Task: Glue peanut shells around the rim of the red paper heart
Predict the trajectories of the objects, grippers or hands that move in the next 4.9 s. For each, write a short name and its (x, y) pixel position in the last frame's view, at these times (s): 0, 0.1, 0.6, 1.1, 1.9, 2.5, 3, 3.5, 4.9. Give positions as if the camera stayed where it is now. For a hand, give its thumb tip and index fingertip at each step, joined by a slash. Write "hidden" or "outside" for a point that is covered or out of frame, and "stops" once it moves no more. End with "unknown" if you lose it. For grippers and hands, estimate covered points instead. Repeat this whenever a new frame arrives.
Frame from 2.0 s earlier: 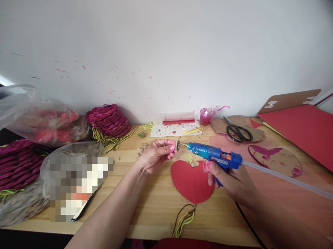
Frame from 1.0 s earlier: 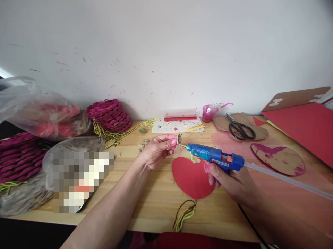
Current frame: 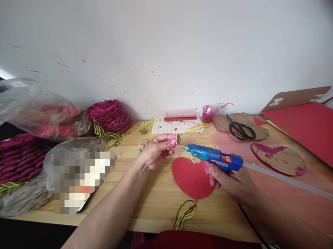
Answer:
blue hot glue gun: (216, 156) (216, 156) (216, 156) (216, 156) (216, 142) (216, 147) stops
left hand: (178, 141)/(175, 141) (177, 140)/(175, 141) (177, 141)/(175, 141) (177, 141)/(176, 141) (184, 156)/(190, 158) (181, 160)/(185, 163) (181, 160)/(185, 165) (181, 161)/(186, 164) (185, 158)/(189, 162)
right hand: (206, 164)/(209, 175) (207, 163)/(210, 175) (207, 163)/(210, 175) (207, 162)/(210, 174) (210, 140)/(204, 149) (209, 147)/(204, 157) stops

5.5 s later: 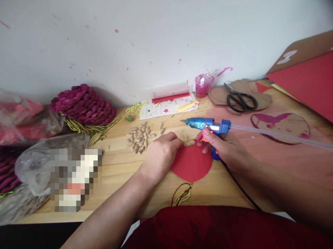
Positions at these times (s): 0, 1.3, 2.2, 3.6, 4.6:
left hand: (178, 142)/(183, 146) (180, 158)/(185, 146) (180, 158)/(184, 149) (187, 143)/(192, 144) (156, 123)/(152, 135)
right hand: (201, 127)/(198, 139) (198, 138)/(194, 141) (198, 136)/(195, 140) (204, 128)/(197, 135) (205, 126)/(199, 135)

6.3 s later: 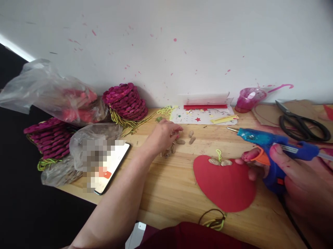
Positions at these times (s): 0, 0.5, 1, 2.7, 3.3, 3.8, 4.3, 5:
blue hot glue gun: (273, 144) (277, 142) (280, 141) hidden (287, 136) (302, 140) (300, 140) (298, 140)
peanut shell: hidden hidden hidden hidden (167, 135) (170, 137) (244, 166) (237, 158)
left hand: (175, 135)/(182, 131) (175, 132)/(178, 133) (177, 134)/(179, 135) (156, 132)/(160, 134) (163, 138)/(166, 139) (168, 138)/(167, 139) (234, 161)/(233, 163) (230, 157)/(233, 155)

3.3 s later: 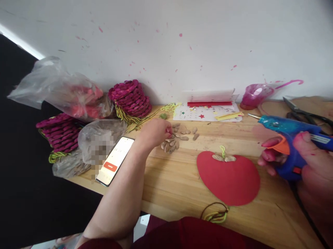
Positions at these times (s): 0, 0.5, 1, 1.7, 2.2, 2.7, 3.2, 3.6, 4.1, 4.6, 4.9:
blue hot glue gun: (296, 131) (312, 136) (310, 136) (307, 135) (305, 136) (301, 137) (297, 136) (310, 135) (309, 134) (306, 134) (306, 134)
peanut shell: (172, 131) (175, 133) (250, 162) (242, 154) (236, 154) (236, 156) (235, 157) (235, 158) (235, 158) hidden hidden
left hand: (168, 135)/(170, 135) (173, 134)/(172, 135) (239, 157)/(238, 160) (235, 153)/(238, 152) (231, 153)/(235, 155) (235, 154)/(237, 156) (233, 153)/(236, 155) (244, 142)/(233, 148) (237, 142)/(236, 145) (240, 154)/(240, 157) (241, 154)/(239, 157)
right hand: (294, 129)/(280, 143) (306, 130)/(274, 145) (313, 130)/(274, 148) (309, 130)/(272, 148) (299, 132)/(272, 147) (294, 133)/(269, 148) (293, 133)/(266, 148) (302, 131)/(274, 145) stops

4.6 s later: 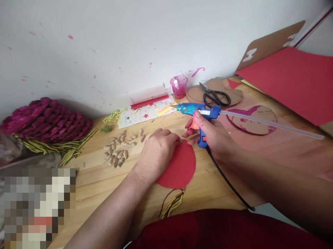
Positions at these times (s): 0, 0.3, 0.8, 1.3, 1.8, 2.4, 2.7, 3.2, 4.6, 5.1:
blue hot glue gun: (200, 111) (200, 111) (200, 111) (219, 114) (207, 126) (206, 125) (205, 125) (205, 124) (204, 124) (202, 127)
peanut shell: hidden hidden hidden (160, 120) (155, 121) (155, 122) (156, 122) (157, 123) (154, 122) (146, 115)
left hand: (176, 140)/(178, 143) (176, 141)/(178, 143) (177, 141)/(177, 144) (164, 122)/(161, 125) (157, 122)/(156, 126) (156, 123)/(155, 124) (157, 123)/(156, 125) (158, 124)/(157, 125) (155, 124)/(154, 124) (148, 118)/(148, 119)
right hand: (194, 110)/(189, 126) (194, 109)/(189, 127) (194, 110)/(187, 126) (212, 123)/(196, 132) (196, 137)/(193, 147) (194, 138)/(197, 153) (194, 138)/(197, 154) (195, 135)/(194, 146) (191, 135)/(195, 148) (191, 139)/(195, 152)

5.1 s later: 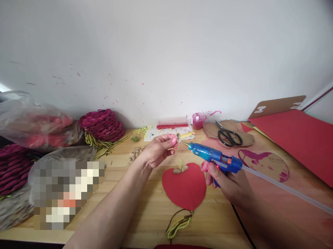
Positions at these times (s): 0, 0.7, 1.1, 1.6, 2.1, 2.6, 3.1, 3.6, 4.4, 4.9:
blue hot glue gun: (216, 156) (216, 158) (216, 158) (216, 157) (216, 157) (223, 148) (211, 148) stops
peanut shell: (178, 138) (181, 139) (180, 139) (180, 139) (180, 139) (183, 143) (187, 167) hidden hidden hidden
left hand: (179, 140)/(176, 141) (181, 142)/(177, 142) (180, 141)/(177, 142) (180, 141)/(177, 142) (180, 141)/(177, 142) (184, 144)/(180, 145) (190, 163)/(191, 165) (189, 164)/(192, 168) (192, 166)/(192, 168) (191, 167)/(191, 169)
right hand: (207, 163)/(208, 177) (205, 165)/(209, 180) (205, 165)/(209, 179) (205, 163)/(209, 178) (206, 163)/(207, 176) (213, 149)/(208, 158) (205, 147)/(202, 158) (206, 145)/(201, 157) (206, 147)/(201, 160) (205, 148)/(202, 161)

